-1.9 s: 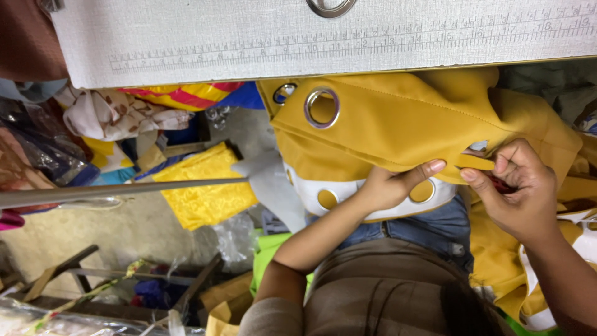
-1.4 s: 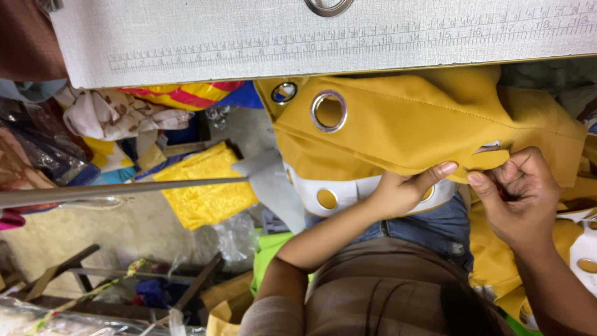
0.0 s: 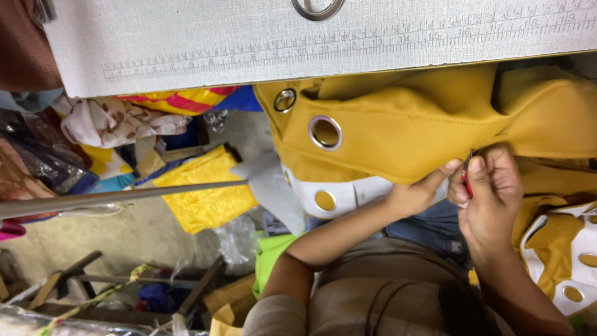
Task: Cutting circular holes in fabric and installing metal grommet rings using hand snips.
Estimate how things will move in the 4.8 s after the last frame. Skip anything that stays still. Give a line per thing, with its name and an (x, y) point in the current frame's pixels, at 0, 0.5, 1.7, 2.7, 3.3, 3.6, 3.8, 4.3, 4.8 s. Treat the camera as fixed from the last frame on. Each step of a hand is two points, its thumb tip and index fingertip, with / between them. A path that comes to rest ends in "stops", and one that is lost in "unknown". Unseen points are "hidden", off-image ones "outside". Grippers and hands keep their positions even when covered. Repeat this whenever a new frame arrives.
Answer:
mustard yellow curtain with grommets: (406, 131) (386, 131) (379, 132) (384, 170) (357, 143) (355, 139) (362, 137) (377, 136) (381, 127)
red-handled thread snips: (467, 175) (514, 150) (473, 151) hidden hidden hidden hidden hidden hidden
silver metal grommet ring: (317, 5) (317, 5) (317, 5) (317, 5) (424, 132) (387, 156) (393, 160) (418, 148) (397, 135)
left hand: (452, 164)/(458, 151) (434, 161)/(419, 142) (431, 185)/(421, 170) (257, 172)/(309, 173) (328, 159)/(355, 153) (365, 169)/(390, 142) (378, 170)/(399, 152) (401, 168)/(391, 159) (384, 136)/(377, 132)
right hand: (476, 160)/(483, 178) (464, 150)/(466, 154) (437, 172)/(440, 168) (329, 103)/(327, 11) (429, 165)/(413, 168) (392, 188)/(379, 178) (406, 171)/(419, 148) (433, 142)/(447, 153) (396, 142)/(419, 146)

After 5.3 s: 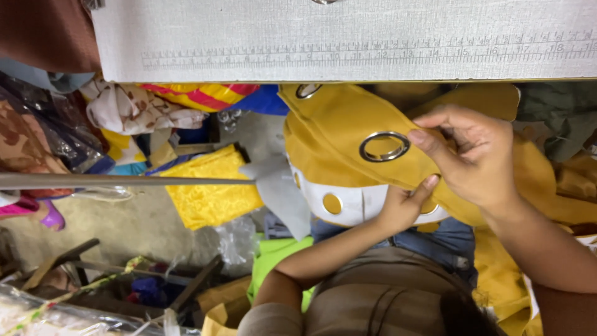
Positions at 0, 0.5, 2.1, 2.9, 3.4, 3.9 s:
mustard yellow curtain with grommets: (387, 140) (401, 169) (391, 163) (391, 162) (395, 155) (385, 146)
red-handled thread snips: hidden hidden hidden (542, 173) (439, 193) (418, 169)
silver metal grommet ring: (384, 147) (362, 151) (265, 120) (279, 130) (285, 127) (285, 121)
left hand: (435, 182)/(433, 157) (459, 225)/(470, 212) (397, 193)/(371, 161) (414, 206)/(410, 200) (372, 189)/(416, 184) (406, 169)/(393, 155)
right hand: (413, 135)/(416, 125) (372, 143)/(376, 121) (537, 76)/(526, 86) (505, 174)/(515, 161) (444, 195)/(443, 186) (439, 171)/(418, 161)

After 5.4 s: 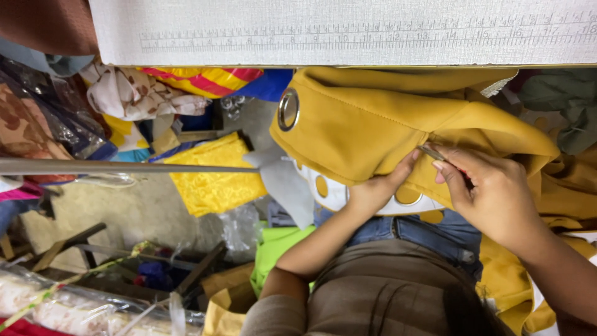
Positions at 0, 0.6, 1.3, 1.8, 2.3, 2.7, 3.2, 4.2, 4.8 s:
mustard yellow curtain with grommets: (401, 131) (402, 127) (405, 129) (410, 129) (413, 130) (412, 132) (414, 129) (412, 128) (405, 133)
red-handled thread snips: (438, 157) (447, 170) (450, 159) hidden hidden hidden hidden hidden (481, 178)
silver metal grommet ring: (288, 110) (280, 110) (298, 112) (300, 113) (301, 121) (307, 136) (307, 125) (309, 125) (293, 105)
left hand: (382, 157)/(415, 157) (413, 155)/(407, 145) (422, 163)/(411, 138) (420, 162)/(418, 135) (429, 166)/(420, 139) (428, 168)/(429, 160) (429, 158)/(422, 134) (432, 169)/(430, 158) (366, 170)/(375, 160)
right hand: (442, 163)/(429, 147) (430, 167)/(440, 168) (442, 158)/(452, 186) (451, 163)/(459, 191) (449, 170)/(449, 191) (446, 169)/(441, 188) (446, 162)/(452, 190) (448, 168)/(451, 193) (475, 186)/(455, 186)

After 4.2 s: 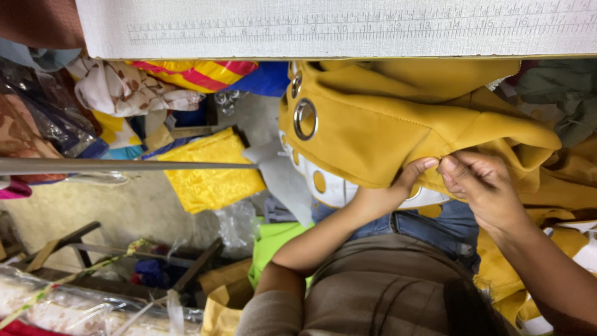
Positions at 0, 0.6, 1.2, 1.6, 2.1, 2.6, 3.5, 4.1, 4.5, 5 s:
mustard yellow curtain with grommets: (410, 121) (404, 126) (393, 123) stops
red-handled thread snips: hidden (481, 172) (472, 153) (458, 146) (448, 146) (445, 145) (443, 148) (449, 149) (458, 153) (450, 146)
silver metal grommet ring: (305, 119) (288, 98) (292, 100) (296, 103) (308, 104) (318, 102) (316, 101) (311, 99) (315, 99) (321, 101)
left hand: (431, 163)/(429, 152) (365, 165)/(373, 154) (405, 150)/(399, 141) (413, 155)/(410, 144) (406, 157)/(424, 148) (417, 156)/(430, 143) (415, 155)/(428, 143) (419, 158)/(421, 138) (420, 157)/(430, 141) (405, 160)/(432, 149)
right hand: (447, 162)/(449, 188) (475, 180)/(455, 180) (437, 168)/(483, 128) (430, 157)/(481, 121) (426, 155)/(484, 143) (424, 146)/(490, 154) (421, 153)/(489, 155) (428, 150)/(492, 160) (433, 162)/(492, 155) (434, 147)/(485, 153)

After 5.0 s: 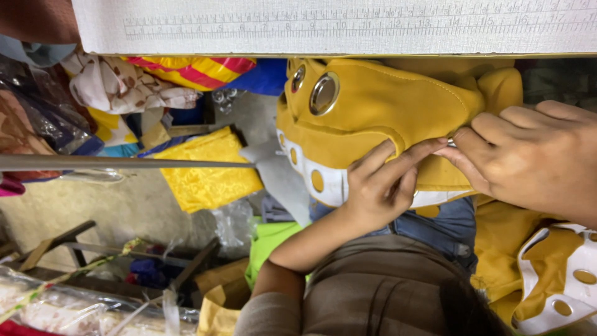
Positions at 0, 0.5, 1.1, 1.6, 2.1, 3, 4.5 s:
mustard yellow curtain with grommets: (396, 117) (396, 116) (406, 119) (415, 121) (405, 126) (410, 118) (404, 119)
red-handled thread snips: (452, 142) (459, 164) (467, 192) (446, 208) (537, 139) (501, 156) (502, 164)
silver metal grommet ring: (324, 94) (323, 94) (299, 87) (310, 81) (319, 85) (335, 89) (327, 91)
left hand: (408, 155)/(436, 144) (412, 158)/(444, 147) (396, 149)/(393, 99) (421, 164)/(390, 102) (440, 181)/(412, 111) (447, 178)/(450, 129) (451, 163)/(436, 118)
right hand: (437, 143)/(488, 149) (446, 138)/(481, 145) (431, 230)/(467, 176) (441, 211)/(446, 191) (504, 164)/(537, 119) (477, 169)/(535, 159) (458, 163)/(477, 171)

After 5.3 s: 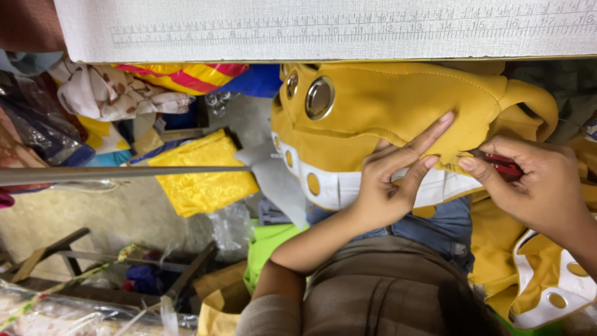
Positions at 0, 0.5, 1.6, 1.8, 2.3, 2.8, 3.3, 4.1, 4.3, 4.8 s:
mustard yellow curtain with grommets: (396, 121) (397, 123) (403, 123) (405, 122) (409, 123) (411, 122) (409, 123) (415, 121) (411, 121) (407, 121)
red-handled thread snips: (499, 163) (501, 161) (496, 174) (495, 175) hidden hidden hidden (451, 178) (438, 177) (430, 178)
silver metal grommet ring: (319, 98) (318, 98) (331, 98) (330, 98) (333, 101) (331, 100) (325, 98) hidden hidden hidden
left hand: (435, 157)/(447, 129) (435, 159)/(439, 124) (433, 163)/(455, 141) (427, 162)/(458, 146) (424, 171)/(459, 159) (432, 163)/(449, 161) (430, 163)/(445, 148) (406, 145)/(359, 111) (393, 145)/(352, 109) (400, 146)/(358, 109)
right hand: (464, 161)/(475, 169) (472, 161)/(489, 163) (463, 164)/(494, 194) (462, 165)/(479, 183) (468, 167)/(487, 198) (470, 166)/(480, 194) (458, 169)/(472, 194) (463, 155)/(439, 192) (443, 158)/(423, 193) (431, 160)/(416, 189)

